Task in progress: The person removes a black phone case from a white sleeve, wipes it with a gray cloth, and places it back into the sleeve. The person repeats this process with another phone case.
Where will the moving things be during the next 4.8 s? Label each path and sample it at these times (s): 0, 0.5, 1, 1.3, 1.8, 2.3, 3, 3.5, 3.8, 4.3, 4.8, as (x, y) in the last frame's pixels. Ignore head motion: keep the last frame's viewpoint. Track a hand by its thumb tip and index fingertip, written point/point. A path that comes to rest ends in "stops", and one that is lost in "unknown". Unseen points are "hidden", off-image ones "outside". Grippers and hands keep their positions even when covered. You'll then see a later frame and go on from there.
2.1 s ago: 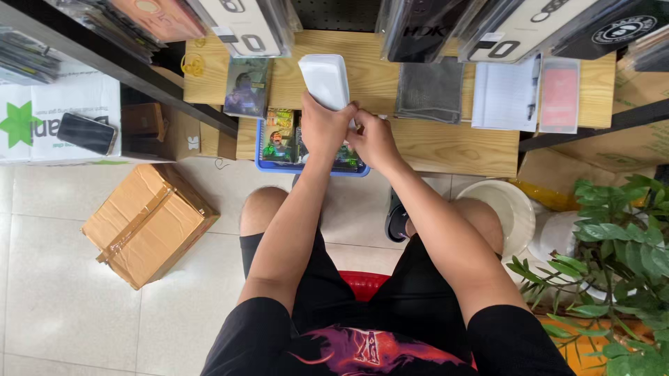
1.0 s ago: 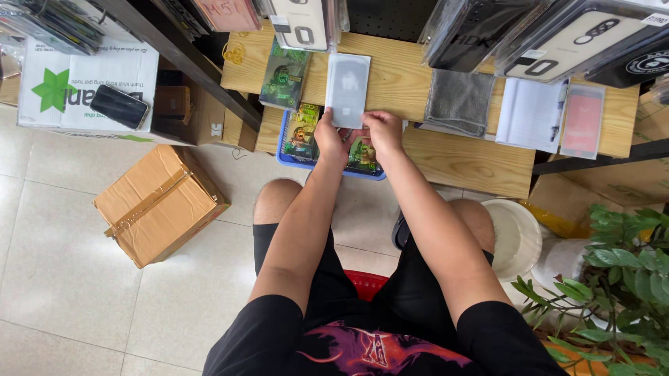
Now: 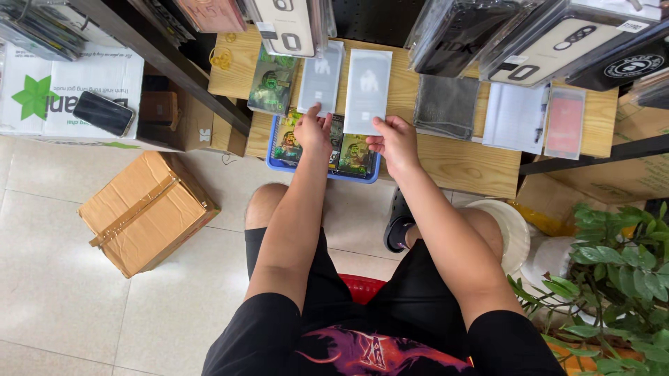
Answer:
white sleeve: (368, 91) (359, 107) (352, 101) (356, 110) (377, 117) (397, 149) (415, 190) (405, 197) (394, 207) (414, 96) (413, 98)
black screen protector with gorilla print: hidden hidden hidden hidden (383, 68) (415, 103) (465, 135) (442, 136) (406, 158) (386, 139) (386, 140)
left hand: (318, 106)/(309, 118) (324, 86)/(381, 85) (320, 87)/(391, 95) (318, 72)/(391, 80) (351, 81)/(408, 103) (386, 105)/(428, 150) (416, 166)/(441, 196) (407, 137)/(453, 161) (390, 115)/(440, 142) (361, 94)/(419, 118) (366, 105)/(411, 114)
right hand: (375, 118)/(374, 122) (379, 143)/(379, 147) (363, 138)/(365, 148) (366, 150)/(363, 157) (377, 152)/(375, 150) (454, 131)/(435, 98) (512, 126)/(491, 89) (491, 110)/(474, 81) (458, 111)/(432, 89) (454, 97)/(444, 125) (419, 136)/(431, 92)

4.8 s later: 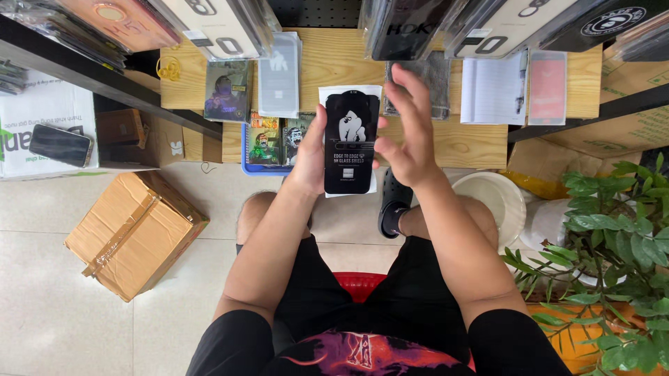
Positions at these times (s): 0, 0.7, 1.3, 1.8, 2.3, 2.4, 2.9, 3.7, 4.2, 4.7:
white sleeve: (371, 93) (306, 59) (313, 82) (308, 80) (308, 82) (313, 87) (345, 98) (334, 98) (325, 97) (318, 93)
black screen protector with gorilla print: (350, 142) (305, 117) (330, 133) (330, 132) (327, 132) (332, 134) (351, 147) (348, 141) (351, 138) (346, 135)
left hand: (320, 109)/(374, 109) (268, 87)/(330, 88) (308, 92)/(352, 101) (299, 87)/(341, 72) (286, 74)/(354, 79) (297, 80)/(365, 85) (333, 108)/(375, 104) (329, 108)/(366, 98) (323, 107)/(361, 96) (312, 105)/(367, 99)
right hand: (380, 138)/(386, 86) (318, 192)/(299, 151) (342, 177)/(322, 131) (350, 172)/(341, 114) (321, 195)/(297, 159) (329, 186)/(304, 147) (364, 155)/(347, 106) (350, 153)/(341, 102) (366, 142)/(363, 86) (372, 136)/(373, 84)

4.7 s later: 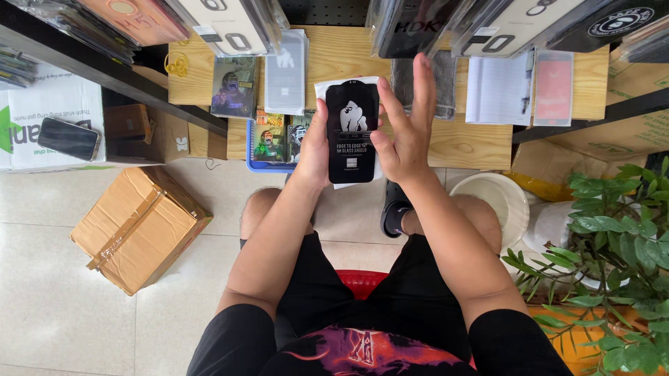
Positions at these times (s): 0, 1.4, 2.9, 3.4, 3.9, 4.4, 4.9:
white sleeve: (325, 90) (328, 116) (338, 137) (329, 128) (340, 127) (330, 149) (318, 129)
black screen protector with gorilla print: (352, 133) (291, 101) (300, 105) (300, 106) (300, 102) (311, 103) (332, 115)
left hand: (320, 101)/(374, 97) (250, 77)/(272, 52) (257, 78)/(278, 44) (257, 77)/(278, 43) (255, 77)/(277, 50) (267, 78)/(282, 55) (310, 86)/(314, 61)
right hand: (379, 134)/(380, 82) (354, 171)/(330, 135) (361, 168)/(345, 125) (324, 204)/(304, 166) (351, 153)/(347, 136) (331, 175)/(325, 148) (337, 174)/(326, 147)

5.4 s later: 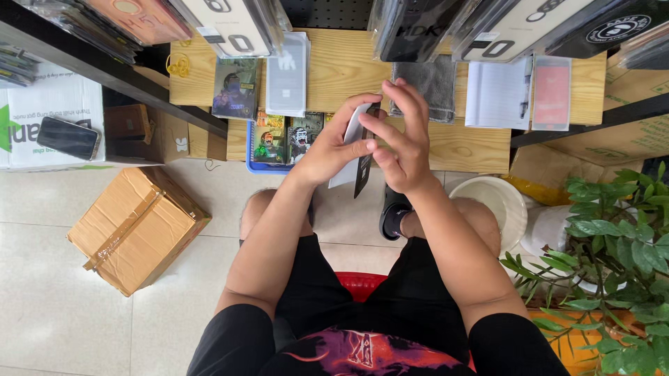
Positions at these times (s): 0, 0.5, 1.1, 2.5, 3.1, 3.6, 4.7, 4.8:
white sleeve: (350, 141) (361, 121) (360, 120) (339, 187) (340, 191) (340, 188) (321, 149) (323, 149)
black screen protector with gorilla print: (366, 149) (366, 149) (362, 148) (353, 138) (362, 144) (356, 139) (302, 101) (300, 100)
left hand: (379, 150)/(379, 99) (382, 164)/(367, 76) (382, 164)/(363, 80) (346, 110)/(373, 118) (348, 113)/(383, 128) (336, 109)/(378, 119) (277, 81)/(298, 75) (275, 77)/(298, 73)
right hand: (379, 153)/(360, 116) (404, 131)/(379, 101) (395, 139)/(374, 102) (355, 169)/(335, 131) (397, 139)/(397, 82) (389, 134)/(399, 82) (344, 195)/(324, 142) (343, 195)/(323, 144)

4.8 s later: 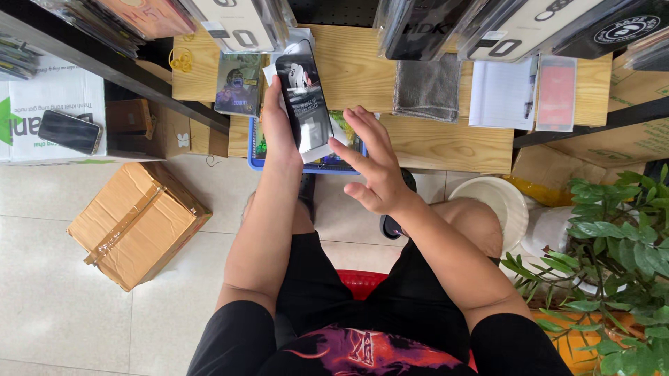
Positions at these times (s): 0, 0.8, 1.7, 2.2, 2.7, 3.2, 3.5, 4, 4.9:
white sleeve: (326, 147) (339, 143) (346, 103) (364, 114) (344, 107) (357, 125) (359, 123) (358, 115) (359, 116)
black screen protector with gorilla print: (304, 97) (311, 100) (358, 125) (376, 119) (406, 135) (405, 135) (405, 133) (400, 130) (399, 133)
left hand: (279, 74)/(302, 70) (277, 82)/(314, 66) (357, 111)/(369, 85) (387, 142)/(374, 87) (353, 109)/(348, 76) (371, 118)/(374, 89) (369, 115)/(380, 103) stops
right hand: (347, 194)/(327, 142) (331, 193)/(312, 152) (379, 143)/(389, 89) (390, 136)/(393, 83) (453, 103)/(397, 78) (452, 104)/(389, 88) (452, 96)/(392, 98) (441, 93)/(384, 111) (443, 100)/(384, 100)

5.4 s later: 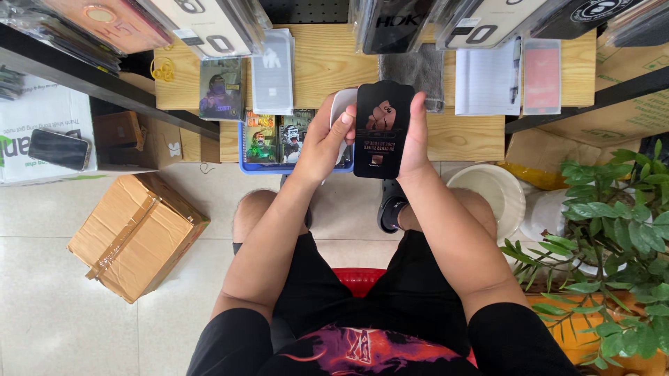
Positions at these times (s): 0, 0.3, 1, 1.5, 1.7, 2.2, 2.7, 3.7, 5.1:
white sleeve: (342, 113) (343, 113) (342, 107) (341, 105) (340, 101) (362, 108) (339, 178) (305, 170) (324, 181)
black screen protector with gorilla print: (383, 129) (382, 129) (380, 125) (378, 123) (377, 122) (372, 97) (349, 124) (313, 107) (341, 130)
left hand: (349, 112)/(358, 93) (347, 113)/(358, 97) (345, 109)/(358, 98) (344, 106)/(358, 100) (346, 104)/(359, 99) (361, 119)/(365, 90) (328, 107)/(366, 104) (279, 82)/(332, 75) (323, 103)/(361, 111)
right hand: (419, 90)/(377, 112) (425, 88)/(376, 106) (421, 91)/(363, 93) (414, 89)/(368, 107) (413, 81)/(349, 95) (362, 105)/(379, 72) (374, 122)/(378, 72) (320, 204)/(295, 164) (368, 129)/(372, 73)

